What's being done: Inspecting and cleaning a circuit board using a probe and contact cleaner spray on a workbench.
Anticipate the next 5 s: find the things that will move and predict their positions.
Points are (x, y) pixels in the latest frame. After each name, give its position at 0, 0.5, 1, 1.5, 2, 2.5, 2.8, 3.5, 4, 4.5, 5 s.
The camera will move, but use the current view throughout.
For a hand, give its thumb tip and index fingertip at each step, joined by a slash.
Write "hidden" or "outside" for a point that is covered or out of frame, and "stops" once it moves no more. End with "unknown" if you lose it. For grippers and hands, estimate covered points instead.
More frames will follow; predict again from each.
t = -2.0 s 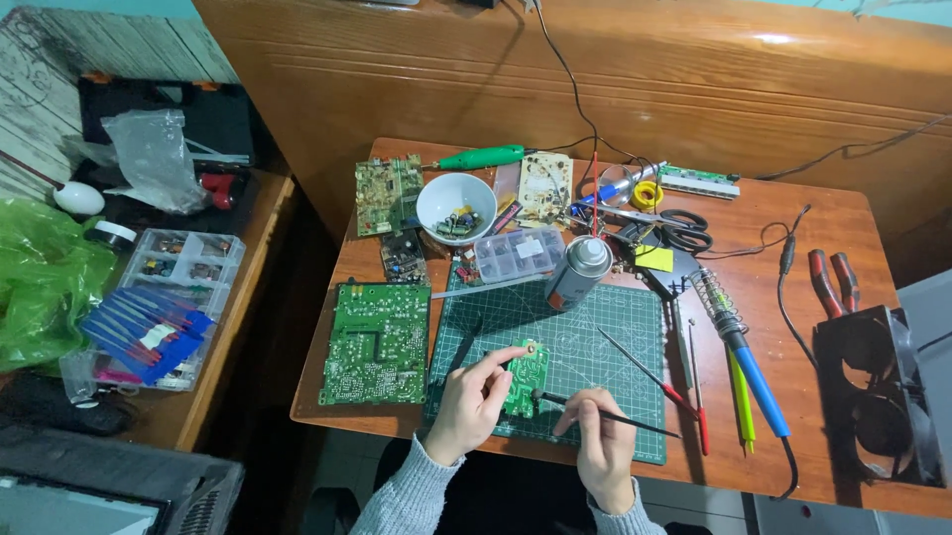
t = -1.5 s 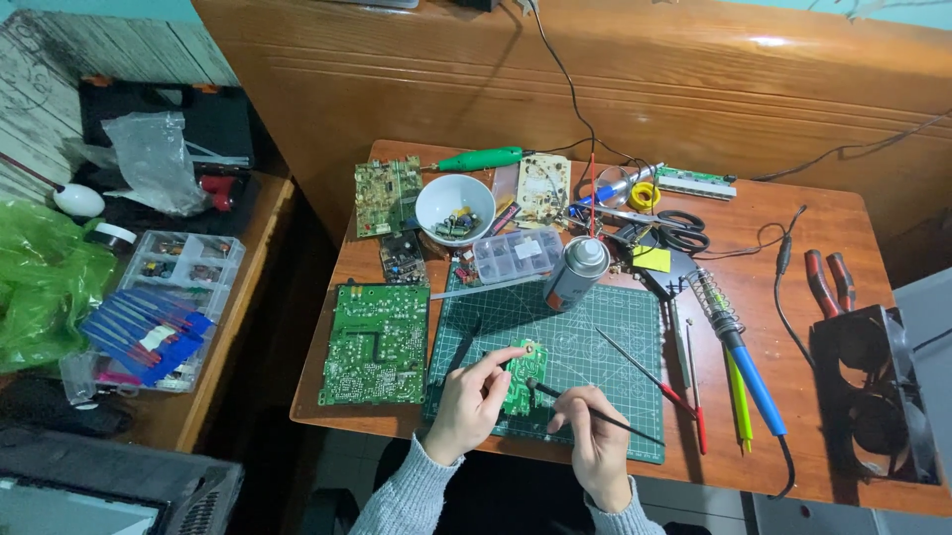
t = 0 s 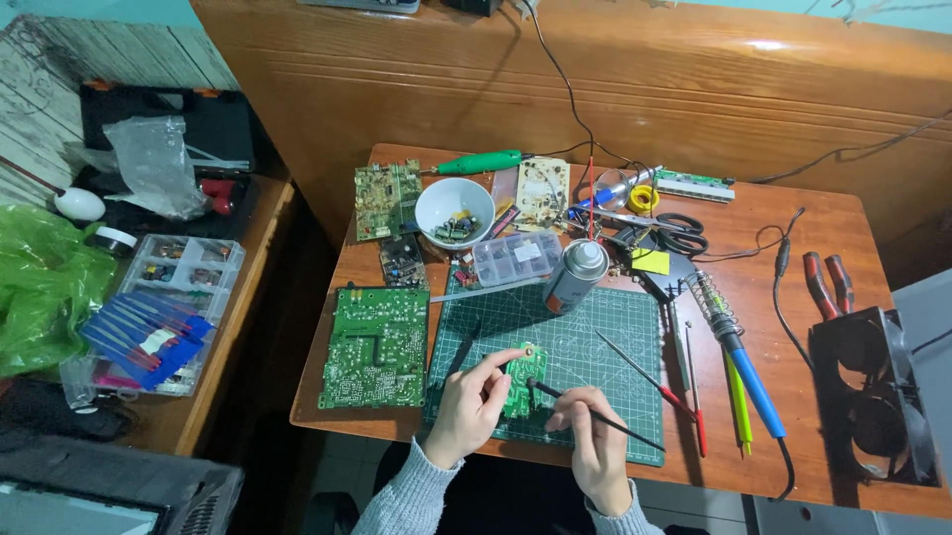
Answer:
thin black brush: (595, 415) (598, 411) (607, 413) (596, 413) (608, 403) (607, 397) (600, 397) (604, 407) (604, 410) (596, 407) (608, 405)
left hand: (507, 375)/(525, 350) (509, 376)/(523, 347) (508, 376)/(523, 347) (506, 375)/(515, 346) (506, 375)/(516, 346) (508, 376)/(517, 348) (506, 377)/(520, 348) (500, 371)/(510, 344) stops
right hand: (579, 401)/(556, 404) (589, 399)/(563, 404) (596, 399)/(571, 401) (581, 400)/(563, 395) (581, 392)/(578, 388) (575, 386)/(571, 394) (571, 387)/(562, 386) (580, 390)/(570, 386) (586, 392)/(568, 395) (575, 393)/(560, 392) (591, 388)/(574, 389)

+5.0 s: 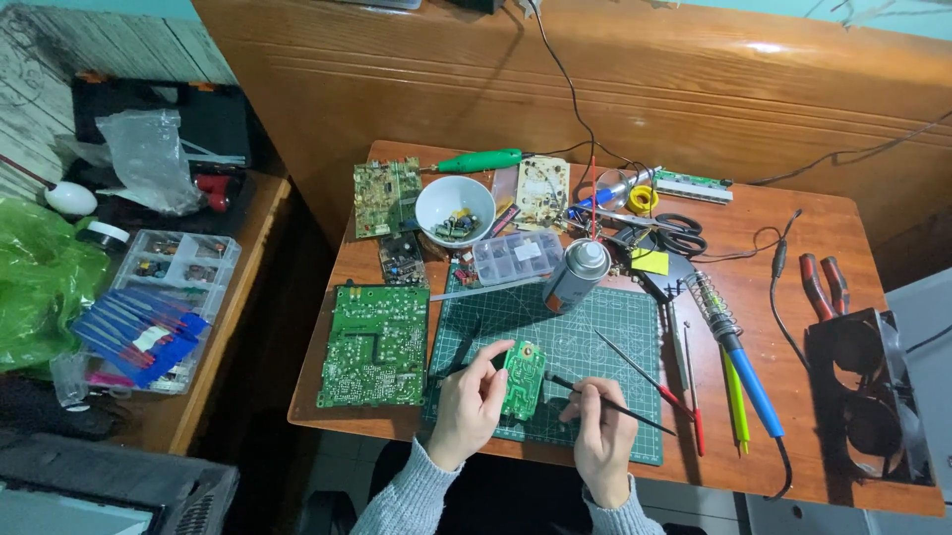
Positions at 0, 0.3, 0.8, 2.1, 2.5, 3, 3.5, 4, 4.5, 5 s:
small green circuit board: (522, 380) (521, 380) (523, 381) (523, 383) (522, 383) (521, 382) (521, 384) (515, 398) stops
left hand: (503, 371)/(511, 343) (505, 373)/(511, 344) (510, 376)/(514, 347) (512, 378)/(520, 347) (511, 378)/(519, 349) (511, 377)/(519, 349) (507, 378)/(519, 352) (503, 397)/(521, 354) stops
right hand: (592, 388)/(574, 388) (586, 390)/(568, 390) (588, 390)/(569, 393) (583, 384)/(570, 386) (587, 386)/(569, 391) (578, 390)/(559, 397) (592, 391)/(569, 399) (577, 394)/(558, 408) (573, 393)/(553, 398) (586, 393)/(563, 399)

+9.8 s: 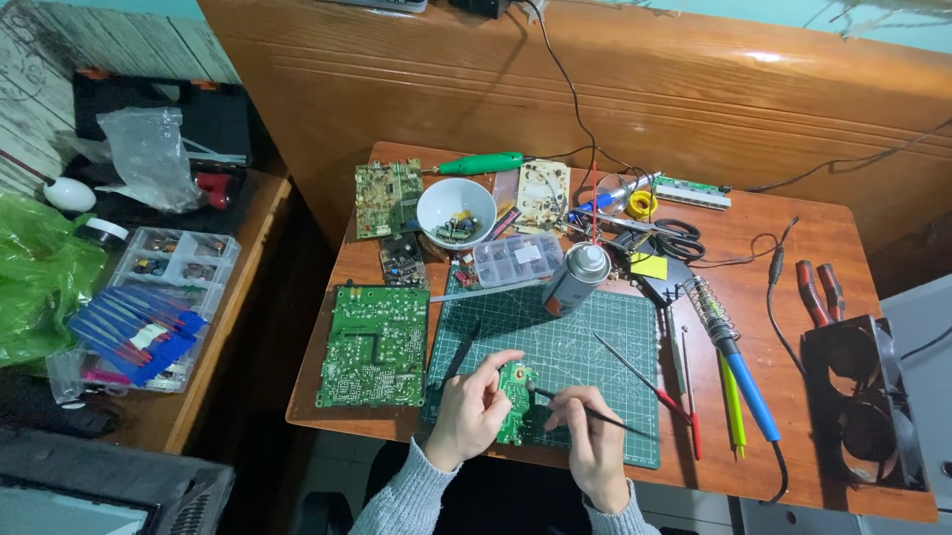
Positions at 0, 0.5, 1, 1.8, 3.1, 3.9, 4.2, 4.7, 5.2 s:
right hand: (573, 399)/(554, 403) (594, 398)/(569, 409) (590, 395)/(575, 393) (577, 401)/(560, 401) (569, 400)/(552, 397) (569, 399)/(549, 395) (571, 396)/(551, 392) (575, 399)/(552, 404) (579, 396)/(556, 394)

